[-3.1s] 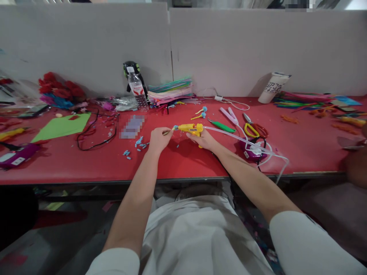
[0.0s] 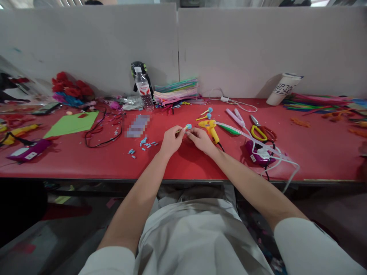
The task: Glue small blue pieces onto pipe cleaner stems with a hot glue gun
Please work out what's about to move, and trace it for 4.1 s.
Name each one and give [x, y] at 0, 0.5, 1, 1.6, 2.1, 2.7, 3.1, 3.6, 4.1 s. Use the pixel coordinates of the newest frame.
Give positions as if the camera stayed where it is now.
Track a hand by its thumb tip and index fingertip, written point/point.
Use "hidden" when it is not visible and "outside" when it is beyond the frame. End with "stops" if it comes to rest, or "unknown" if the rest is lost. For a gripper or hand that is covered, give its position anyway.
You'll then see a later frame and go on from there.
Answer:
right hand: [186, 133]/[188, 136] [188, 134]/[189, 135] [192, 128]/[193, 131] [190, 129]/[192, 134] [191, 130]/[192, 134] [191, 132]/[192, 135] [191, 131]/[193, 134] [191, 132]/[191, 129] [190, 132]/[191, 130]

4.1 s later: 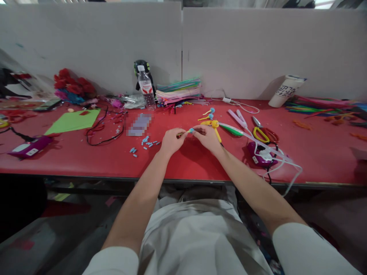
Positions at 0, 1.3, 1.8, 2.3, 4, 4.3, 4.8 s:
pipe cleaner stem with blue flower head: [191, 131] [186, 130] [176, 120] [193, 114] [178, 111] [179, 121] [181, 123]
small blue piece: hidden hidden hidden [146, 140] hidden hidden [181, 127]
left hand: [188, 134]/[188, 135] [184, 132]/[184, 135] [175, 124]/[176, 128] [191, 116]/[192, 122] [175, 115]/[177, 119] [177, 123]/[178, 128] [179, 125]/[179, 131]
right hand: [192, 132]/[193, 130] [193, 131]/[193, 130] [184, 145]/[182, 144] [145, 143]/[148, 142] [170, 131]/[172, 134] [177, 132]/[180, 137] [181, 127]/[182, 130]

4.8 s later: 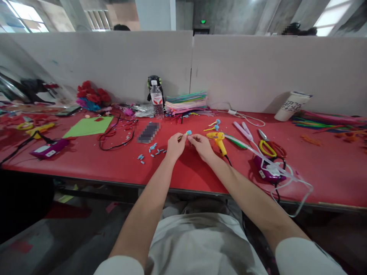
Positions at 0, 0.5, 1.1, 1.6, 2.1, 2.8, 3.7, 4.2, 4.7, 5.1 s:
yellow hot glue gun: [217, 137] [217, 137] [217, 137] [215, 139] [209, 139] [209, 139] [209, 139] [209, 138] [216, 136] [217, 137]
right hand: [189, 137]/[189, 140] [190, 136]/[190, 138] [191, 157]/[204, 160] [210, 146]/[214, 146] [201, 144]/[205, 150] [201, 145]/[206, 151] [201, 144]/[205, 149] [201, 144]/[206, 149] [209, 140]/[211, 140] [217, 150]/[228, 154]

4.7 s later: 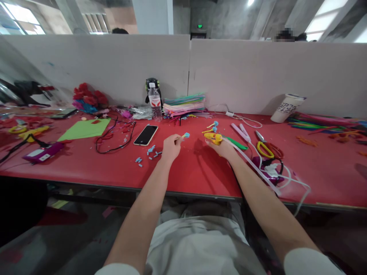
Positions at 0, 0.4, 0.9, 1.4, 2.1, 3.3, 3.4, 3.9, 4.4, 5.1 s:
pipe cleaner stem with blue flower head: [186, 135] [187, 133] [191, 135] [193, 138] stops
left hand: [182, 138]/[182, 142] [183, 137]/[183, 142] [187, 138]/[187, 143] [191, 141]/[190, 145] [187, 141]/[188, 143] [188, 141]/[189, 144] [189, 141]/[189, 144] [190, 142]/[191, 145] [190, 143]/[191, 145] [188, 140]/[189, 143]
right hand: [208, 142]/[210, 142] [215, 152]/[227, 156] [189, 145]/[189, 144] [192, 143]/[193, 146] [198, 140]/[197, 143] [197, 139]/[199, 144] [198, 139]/[198, 141] [196, 141]/[195, 141] stops

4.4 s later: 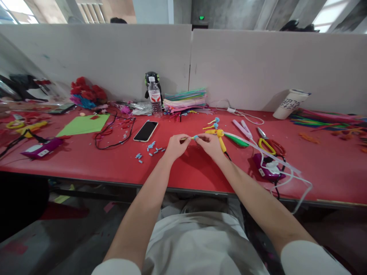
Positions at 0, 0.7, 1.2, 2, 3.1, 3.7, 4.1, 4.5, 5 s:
yellow hot glue gun: [218, 134] [218, 134] [218, 134] [218, 134] [217, 137] [212, 136] [209, 138] stops
pipe cleaner stem with blue flower head: [195, 137] [193, 135] [193, 136] [188, 136] [186, 130] [187, 135] stops
left hand: [191, 139]/[192, 142] [188, 137]/[189, 140] [188, 136]/[189, 141] [189, 138]/[189, 138] [185, 134]/[184, 137] [184, 137]/[185, 140] stops
right hand: [196, 139]/[196, 139] [199, 140]/[197, 138] [198, 140]/[196, 139] [199, 140]/[196, 139] [219, 152]/[233, 159] [206, 143]/[208, 146] [204, 144]/[205, 148] stops

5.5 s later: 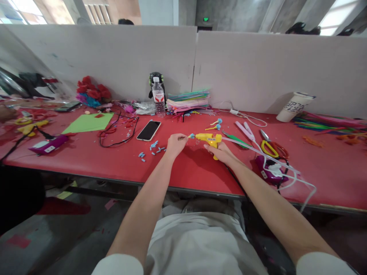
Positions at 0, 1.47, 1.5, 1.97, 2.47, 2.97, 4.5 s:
yellow hot glue gun: [211, 139] [220, 139] stops
pipe cleaner stem with blue flower head: [192, 136] [193, 133] [193, 132] [197, 127] [207, 127] [206, 127] [188, 118]
left hand: [188, 139]/[189, 141] [189, 135]/[189, 138] [190, 135]/[190, 138] [192, 130]/[192, 132] [201, 128]/[201, 132] [201, 129]/[201, 132] [184, 122]/[185, 125]
right hand: [205, 145]/[209, 150] [216, 146]/[224, 148] [217, 147]/[226, 150] [187, 153]/[182, 153] [158, 143]/[155, 145] [153, 145]/[154, 141] [179, 135]/[180, 137]

